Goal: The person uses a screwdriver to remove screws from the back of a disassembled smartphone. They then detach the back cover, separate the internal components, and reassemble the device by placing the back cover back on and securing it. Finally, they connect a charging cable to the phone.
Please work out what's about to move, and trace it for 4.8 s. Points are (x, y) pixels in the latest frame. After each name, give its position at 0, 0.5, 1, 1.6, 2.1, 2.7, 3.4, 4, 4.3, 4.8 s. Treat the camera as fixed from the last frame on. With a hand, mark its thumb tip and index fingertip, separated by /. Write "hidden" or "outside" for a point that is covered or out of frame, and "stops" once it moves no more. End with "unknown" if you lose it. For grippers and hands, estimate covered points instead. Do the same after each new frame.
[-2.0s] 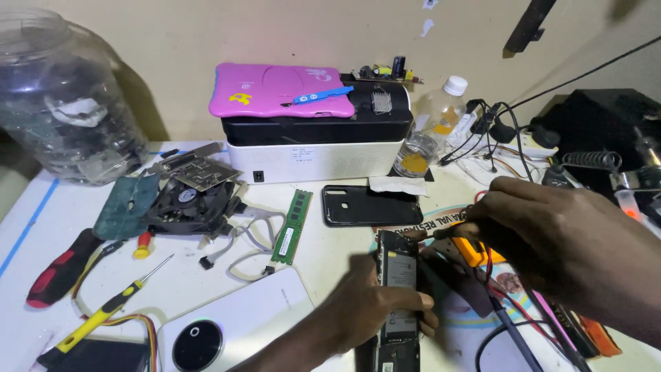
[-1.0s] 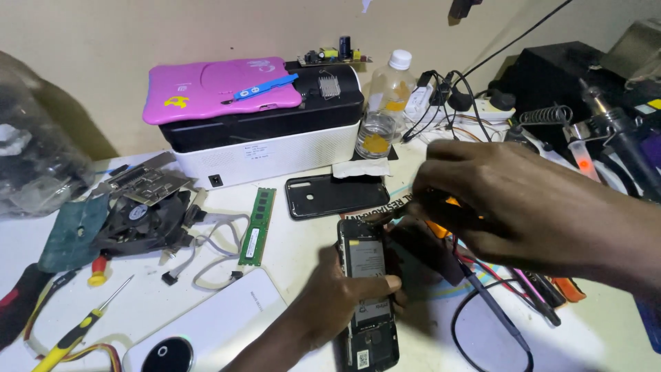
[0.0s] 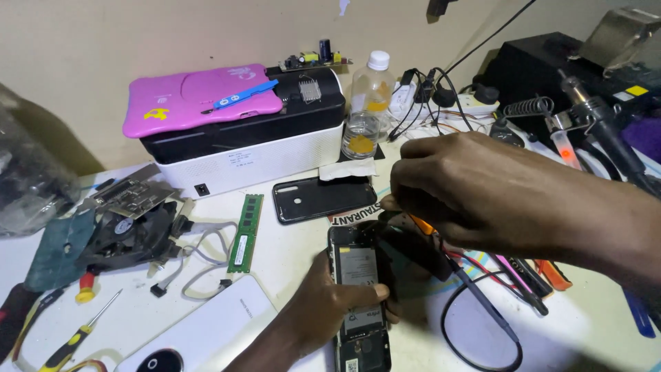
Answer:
opened smartphone with exposed battery: (359, 302) (362, 304) (364, 306) (365, 304) (363, 301) (361, 293) (361, 279) (359, 278) (360, 276) (350, 272)
green-handled screwdriver: (388, 215) (388, 215) (399, 216) (403, 219) (410, 211) (399, 197) (413, 191) (409, 201) (409, 203) (432, 204)
left hand: (390, 292)/(386, 287) (391, 297)/(394, 285) (391, 300)/(394, 289) (395, 299)/(398, 288) (397, 298)/(395, 282) (387, 296)/(390, 283) (395, 286)/(399, 272) (392, 280)/(385, 229) (393, 275)/(388, 220) (378, 263)/(385, 227)
right hand: (426, 210)/(423, 213) (401, 215)/(434, 221) (404, 202)/(441, 213) (401, 209)/(461, 221) (415, 235)/(409, 218) (415, 206)/(400, 197) (427, 188)/(418, 187) (423, 198)/(420, 198) (422, 200)/(421, 200) (440, 195)/(440, 200)

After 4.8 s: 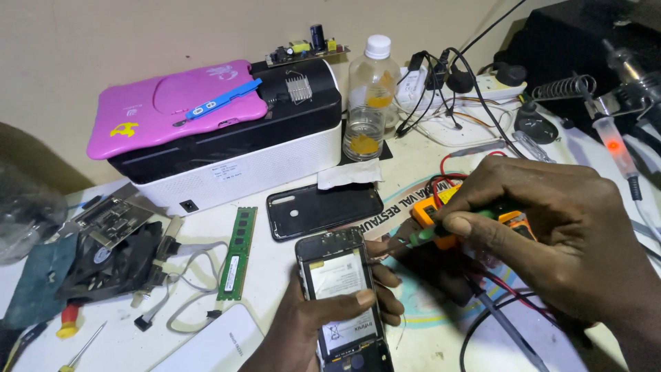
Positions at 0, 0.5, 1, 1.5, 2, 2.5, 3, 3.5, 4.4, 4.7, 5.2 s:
opened smartphone with exposed battery: (343, 306) (336, 303) (338, 299) (340, 299) (333, 293) (326, 290) (321, 294) (319, 295) (305, 290) (308, 301) (305, 307)
green-handled screwdriver: (439, 229) (434, 246) (448, 204) (402, 177) (395, 185) (415, 196) (373, 198) (405, 178) (443, 173) (413, 196) (420, 197)
black phone back cover: (324, 210) (324, 210) (324, 210) (324, 210) (324, 210) (324, 210) (318, 218) (329, 214) (353, 230) (348, 246) (351, 269)
black protective phone case: (324, 210) (324, 210) (324, 210) (324, 210) (324, 210) (324, 210) (318, 218) (328, 214) (353, 230) (348, 246) (351, 269)
white piece of paper: (349, 175) (349, 175) (349, 175) (349, 175) (349, 175) (344, 180) (338, 188) stops
left hand: (374, 298)/(386, 246) (371, 285)/(372, 246) (374, 272)/(368, 251) (374, 272)/(368, 254) (354, 267)/(292, 216) (348, 267)/(312, 230) (344, 268)/(311, 247) (327, 256)/(301, 237) (316, 217)/(315, 212) (312, 211)/(319, 206) (310, 214)/(329, 208)
right hand: (448, 219)/(449, 224) (440, 234)/(438, 240) (437, 204)/(436, 197) (395, 182)/(398, 165) (398, 182)/(400, 176) (403, 199)/(404, 201) (369, 228)/(383, 205) (364, 237)/(381, 213) (406, 227)/(447, 202) (402, 229)/(437, 207) (406, 216)/(435, 198)

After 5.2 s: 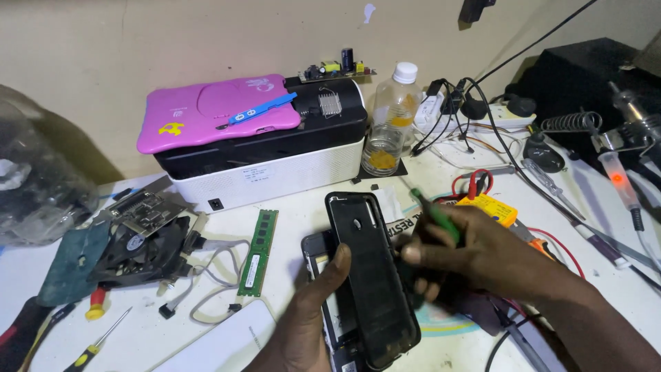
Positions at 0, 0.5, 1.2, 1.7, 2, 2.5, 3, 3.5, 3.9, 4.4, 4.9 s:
opened smartphone with exposed battery: (330, 310) (335, 288) (331, 271) (315, 253) (344, 342) (319, 288) (310, 295) (312, 275) (300, 254) (297, 252) (303, 261)
green-handled screwdriver: (438, 217) (457, 193) (470, 178) (481, 176) (516, 160) (536, 156) (548, 148) (504, 167) (534, 151) (547, 213) (526, 234)
black phone back cover: (372, 279) (380, 285) (375, 287) (392, 277) (423, 251) (431, 239) (440, 232) (390, 219) (388, 206) (384, 208) (393, 213)
black protective phone case: (372, 279) (380, 285) (375, 287) (350, 272) (350, 262) (344, 235) (371, 275) stops
left hand: (342, 224)/(356, 220) (351, 235)/(375, 234) (352, 214)/(397, 218) (329, 221)/(384, 227) (324, 219)/(376, 224) (328, 218)/(355, 213) (353, 226)/(348, 208) (349, 237)/(322, 204) (351, 231)/(330, 196) (352, 234)/(327, 196) (354, 239)/(340, 205)
right hand: (424, 233)/(453, 219) (407, 231)/(428, 220) (419, 218)/(427, 212) (435, 210)/(433, 205) (468, 200)/(463, 195) (483, 191)/(479, 186) (492, 185)/(486, 184) (465, 196)/(461, 197) (552, 166)/(545, 154) (482, 221)/(475, 206) (461, 250)/(453, 236)

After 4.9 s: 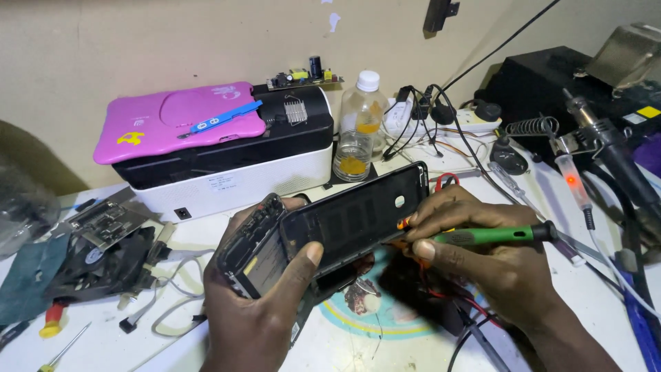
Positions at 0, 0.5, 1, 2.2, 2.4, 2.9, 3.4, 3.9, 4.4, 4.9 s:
opened smartphone with exposed battery: (264, 269) (262, 270) (262, 270) (253, 262) (264, 267) (312, 316) (351, 353) (335, 333) (333, 323) (334, 318)
green-handled screwdriver: (480, 236) (476, 241) (470, 247) (559, 207) (515, 211) (532, 195) (520, 209) (503, 350) (468, 258) (403, 281)
black phone back cover: (356, 218) (355, 220) (355, 222) (352, 223) (363, 233) (429, 217) (422, 226) (412, 226) stops
left hand: (315, 245)/(302, 211) (315, 247)/(301, 211) (316, 248)/(303, 207) (307, 243)/(287, 206) (318, 249)/(298, 209) (337, 208)/(354, 209) (307, 261)/(400, 302) (296, 249)/(378, 268) (294, 248)/(368, 246) (292, 244)/(370, 238)
right hand: (422, 253)/(414, 239) (416, 257)/(408, 245) (414, 263)/(408, 252) (492, 205)/(484, 187) (449, 220)/(442, 187) (464, 200)/(463, 187) (473, 205)/(475, 209) (513, 302)/(488, 325) (427, 270)/(430, 250) (395, 279)/(398, 272)

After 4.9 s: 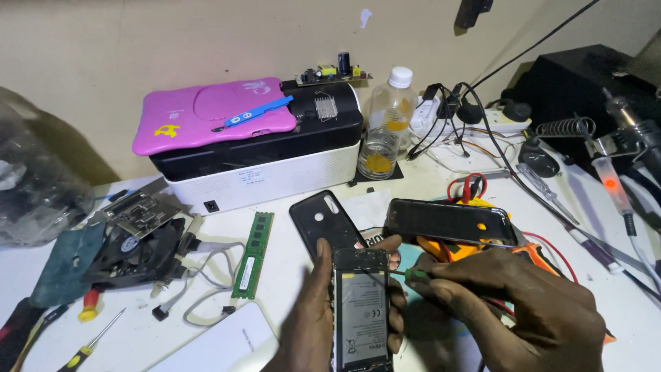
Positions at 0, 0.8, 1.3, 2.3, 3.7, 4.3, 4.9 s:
opened smartphone with exposed battery: (362, 316) (366, 320) (371, 324) (358, 317) (368, 322) (369, 322) (374, 324)
green-handled screwdriver: (439, 281) (412, 274) (404, 259) (484, 296) (461, 279) (458, 280) (457, 283)
left hand: (322, 240)/(398, 237) (328, 241)/(397, 230) (332, 246)/(398, 243) (313, 241)/(389, 251) (325, 251)/(410, 258) (325, 252)/(409, 259) (334, 255)/(408, 257)
right hand: (431, 279)/(434, 272) (412, 279)/(420, 271) (413, 273)/(407, 260) (469, 302)/(468, 302) (476, 275)/(469, 264) (475, 280)/(468, 264) (468, 297)/(459, 270)

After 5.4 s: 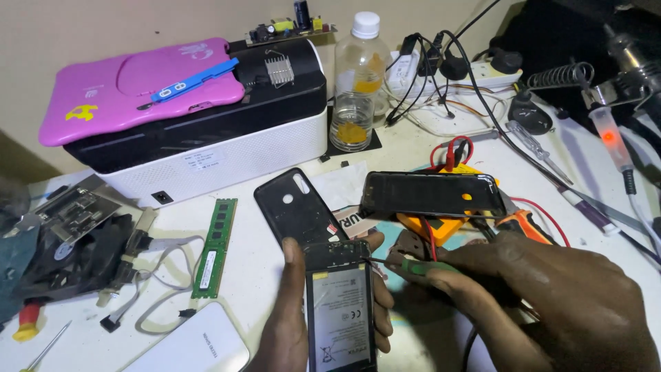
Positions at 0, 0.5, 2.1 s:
opened smartphone with exposed battery: (341, 315) (341, 315) (328, 328)
green-handled screwdriver: (434, 269) (451, 258) (484, 257)
left hand: (287, 245)/(382, 238) (288, 246)/(342, 234) (363, 302)/(364, 253)
right hand: (438, 271)/(444, 255) (469, 270)/(467, 240) (479, 254)/(472, 248)

